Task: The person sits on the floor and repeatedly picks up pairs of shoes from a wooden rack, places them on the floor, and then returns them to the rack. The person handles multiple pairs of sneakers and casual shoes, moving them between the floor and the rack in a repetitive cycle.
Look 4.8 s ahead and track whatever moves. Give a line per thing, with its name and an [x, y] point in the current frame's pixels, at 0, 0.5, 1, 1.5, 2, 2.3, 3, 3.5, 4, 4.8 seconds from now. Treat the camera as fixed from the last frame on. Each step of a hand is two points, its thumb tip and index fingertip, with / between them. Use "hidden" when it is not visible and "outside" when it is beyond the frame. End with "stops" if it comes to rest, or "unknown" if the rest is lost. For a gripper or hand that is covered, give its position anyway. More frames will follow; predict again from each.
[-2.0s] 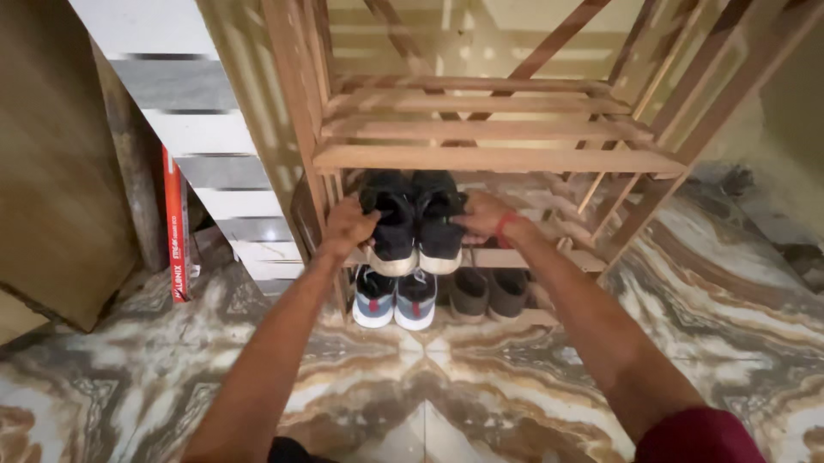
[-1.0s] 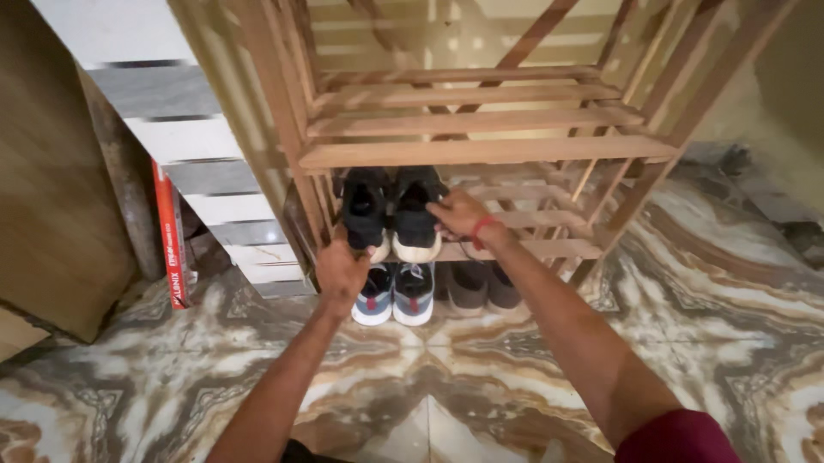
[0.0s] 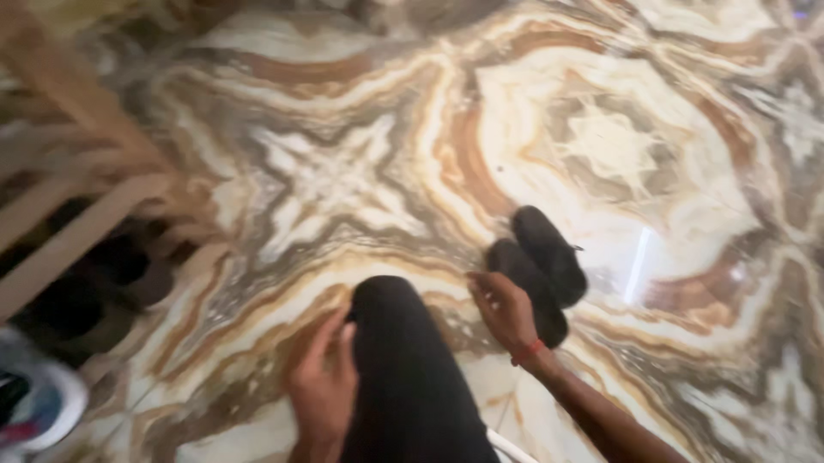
all-black lace-up shoe: [525, 289] [518, 270] [463, 228] [335, 275] [252, 316] [217, 337] [193, 382] [126, 434] outside outside
all-black lace-up shoe: [550, 255] [550, 255] [550, 255] [550, 255] [550, 255] [548, 258] [444, 197] [202, 322] [180, 380] [226, 402]
left hand: [348, 331]/[344, 312] [489, 325]/[483, 304] [470, 316]/[434, 276] [373, 339]/[343, 310] [291, 377]/[251, 339] [264, 399]/[224, 363] [240, 435]/[200, 402] outside/[141, 455] outside outside
right hand: [475, 290]/[473, 276] [513, 306]/[533, 287] [455, 276]/[482, 256] [385, 331]/[388, 329] [492, 259]/[515, 231] [553, 252]/[581, 254] [476, 213]/[473, 191] [286, 327]/[241, 294] [246, 366]/[219, 348] [246, 398]/[244, 379]

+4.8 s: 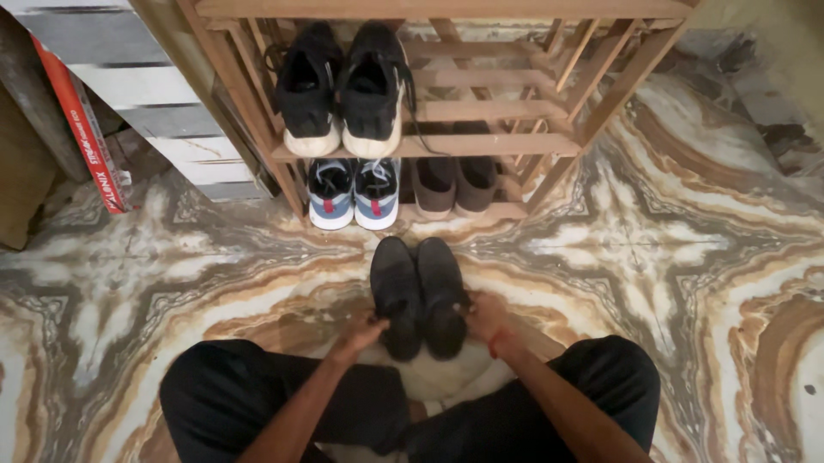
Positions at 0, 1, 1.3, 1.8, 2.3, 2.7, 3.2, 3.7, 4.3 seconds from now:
all-black lace-up shoe: [397, 296] [398, 298] [411, 276] [455, 103] [452, 82] [453, 75] [455, 78] [444, 79] [444, 79]
all-black lace-up shoe: [442, 296] [445, 299] [474, 281] [527, 111] [511, 87] [510, 79] [510, 85] [499, 79] [499, 79]
left hand: [395, 316]/[388, 315] [403, 359]/[409, 355] [414, 362]/[428, 354] [461, 184]/[478, 173] [460, 120]/[475, 111] [461, 116]/[477, 107] [457, 124]/[474, 117] [428, 285]/[439, 251] [406, 385]/[396, 381]
right hand: [454, 307]/[459, 296] [460, 377]/[451, 357] [496, 384]/[474, 358] [534, 201]/[527, 175] [521, 142]/[513, 113] [518, 130]/[505, 101] [526, 135]/[510, 106] [491, 244]/[484, 214] [451, 347]/[440, 328]

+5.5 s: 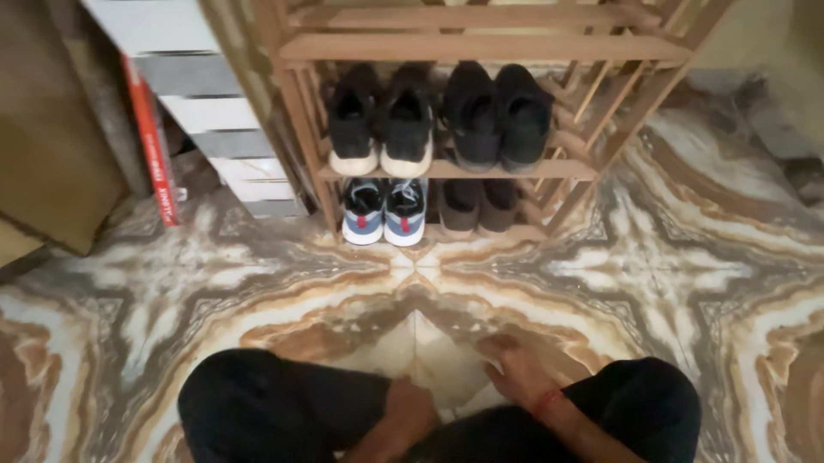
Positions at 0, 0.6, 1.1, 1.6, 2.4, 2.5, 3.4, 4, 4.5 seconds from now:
brown loafer: [458, 206] [458, 206] [469, 212] [595, 273] [735, 339] stops
brown loafer: [498, 206] [514, 202] [518, 220] [673, 316] outside stops
blue and white sneaker: [363, 211] [363, 211] [363, 211] [363, 211] [363, 211] [363, 211] [374, 202] [456, 274] [658, 261]
blue and white sneaker: [404, 212] [404, 212] [404, 212] [404, 212] [404, 212] [404, 212] [416, 206] [535, 277] [738, 289]
left hand: [433, 414]/[423, 410] [470, 238]/[478, 211] [475, 248]/[479, 236] [579, 286]/[591, 275] [598, 327]/[609, 310] [534, 313]/[543, 300] [378, 233]/[383, 217] [447, 282]/[462, 265] [662, 266]/[687, 255]
right hand: [485, 364]/[478, 346] [514, 225]/[511, 205] [533, 250]/[533, 234] [717, 336]/[726, 319] [723, 379]/[725, 369] [681, 352]/[681, 343] [422, 231]/[414, 213] [552, 292]/[557, 266] [757, 306]/[777, 288]

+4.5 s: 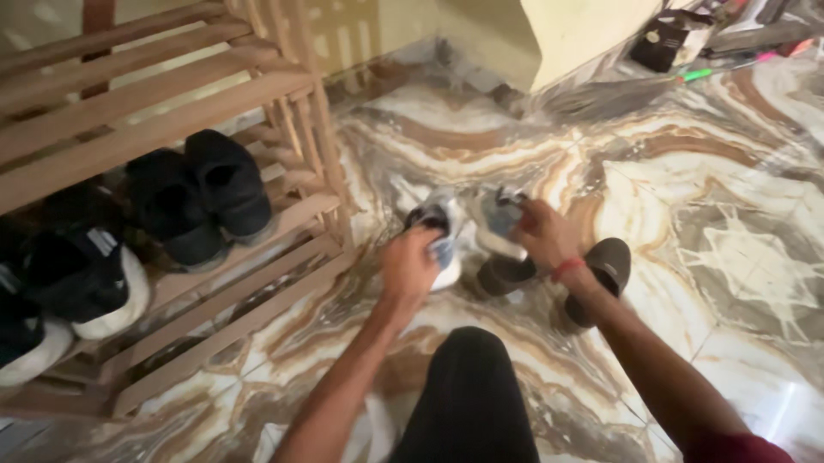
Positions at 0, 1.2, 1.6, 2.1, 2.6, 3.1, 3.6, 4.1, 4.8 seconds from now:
black sneaker with white sole: [19, 322] [19, 322] [19, 322] [19, 322] [19, 322] [19, 322] [19, 322] [19, 322] [89, 318]
black sneaker with white sole: [90, 268] [90, 268] [94, 245] [146, 346] [488, 283] [572, 296] [581, 300] stops
all-black lace-up shoe: [175, 210] [175, 210] [181, 197] [250, 286] [558, 286] [606, 262] [613, 251] stops
all-black lace-up shoe: [229, 185] [229, 185] [229, 185] [229, 185] [229, 185] [229, 185] [229, 185] [229, 185] [256, 220]
blue and white sneaker: [435, 235] [495, 221] stops
blue and white sneaker: [502, 219] [562, 216] stops
left hand: [430, 248]/[441, 228] [83, 318]/[57, 273] [106, 295]/[92, 261] [176, 459]/[184, 409] [475, 359]/[497, 338] [584, 365]/[592, 359] [506, 414]/[505, 398] [106, 362]/[78, 328] [105, 370]/[56, 356]
right hand: [516, 230]/[520, 207] [206, 249]/[166, 210] [214, 250]/[193, 226] [285, 367]/[264, 335] [569, 357]/[580, 317] [621, 273]/[625, 253] [530, 292]/[522, 282] [303, 246]/[284, 198] [299, 267]/[302, 233]

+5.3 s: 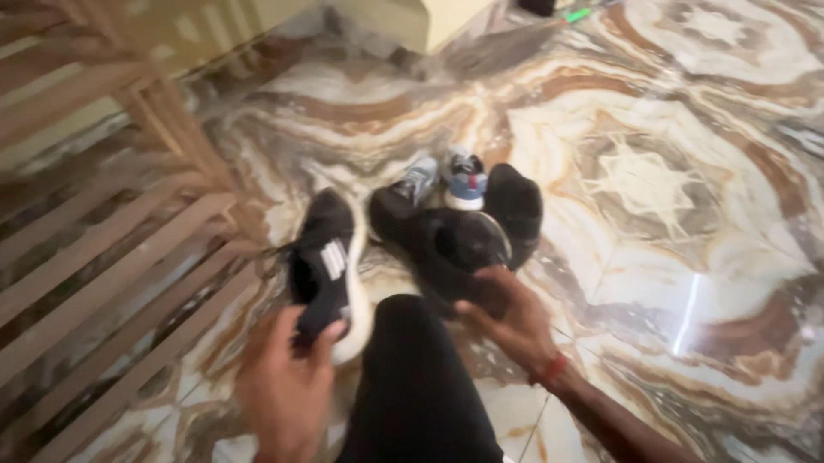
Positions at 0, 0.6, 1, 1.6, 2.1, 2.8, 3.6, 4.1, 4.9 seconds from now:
black sneaker with white sole: [328, 270] [546, 241] [556, 259] stops
all-black lace-up shoe: [435, 255] [583, 265] [598, 269] stops
blue and white sneaker: [415, 180] [415, 180] [415, 180] [415, 180] [415, 180] [400, 187] [349, 185] [248, 276] [207, 357]
blue and white sneaker: [465, 180] [465, 180] [465, 180] [465, 180] [465, 180] [461, 161] [455, 179] stops
left hand: [338, 322]/[308, 312] [563, 292]/[566, 271] [508, 383]/[510, 371] [374, 398]/[373, 387] [382, 267]/[380, 246] [387, 233]/[390, 221] [350, 285]/[347, 259] [286, 354]/[229, 341] [231, 430]/[214, 420]
right hand: [458, 307]/[470, 281] [591, 293]/[599, 281] [556, 348]/[549, 342] [484, 306]/[478, 302] [466, 207]/[463, 202] [466, 184]/[476, 165] [358, 246]/[369, 213] [309, 330]/[301, 271] [325, 329]/[308, 282]

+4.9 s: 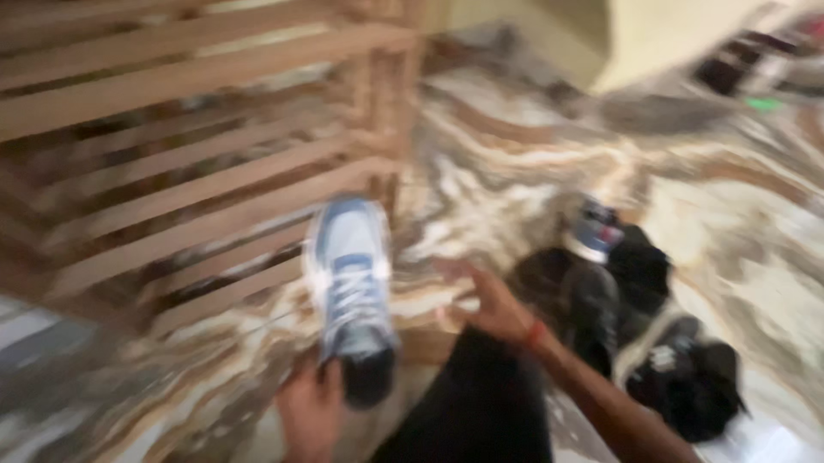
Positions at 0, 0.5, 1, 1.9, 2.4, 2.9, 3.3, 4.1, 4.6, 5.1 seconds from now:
blue and white sneaker: [352, 296] [362, 315] [372, 333] [307, 328] [210, 373] [142, 281] [94, 269] [108, 268] [159, 276] [194, 264]
blue and white sneaker: [592, 228] [606, 219] [602, 184] [396, 256] [281, 300] [205, 242] [204, 234] [220, 241] [225, 251] [245, 238]
right hand: [445, 316]/[444, 267] [597, 254]/[613, 214] [576, 233]/[590, 218] [422, 377]/[401, 369] [339, 374]/[315, 357] [228, 275]/[217, 255] [232, 259]/[209, 248] [251, 272]/[221, 257] [238, 283]/[220, 260] [361, 298]/[345, 280]

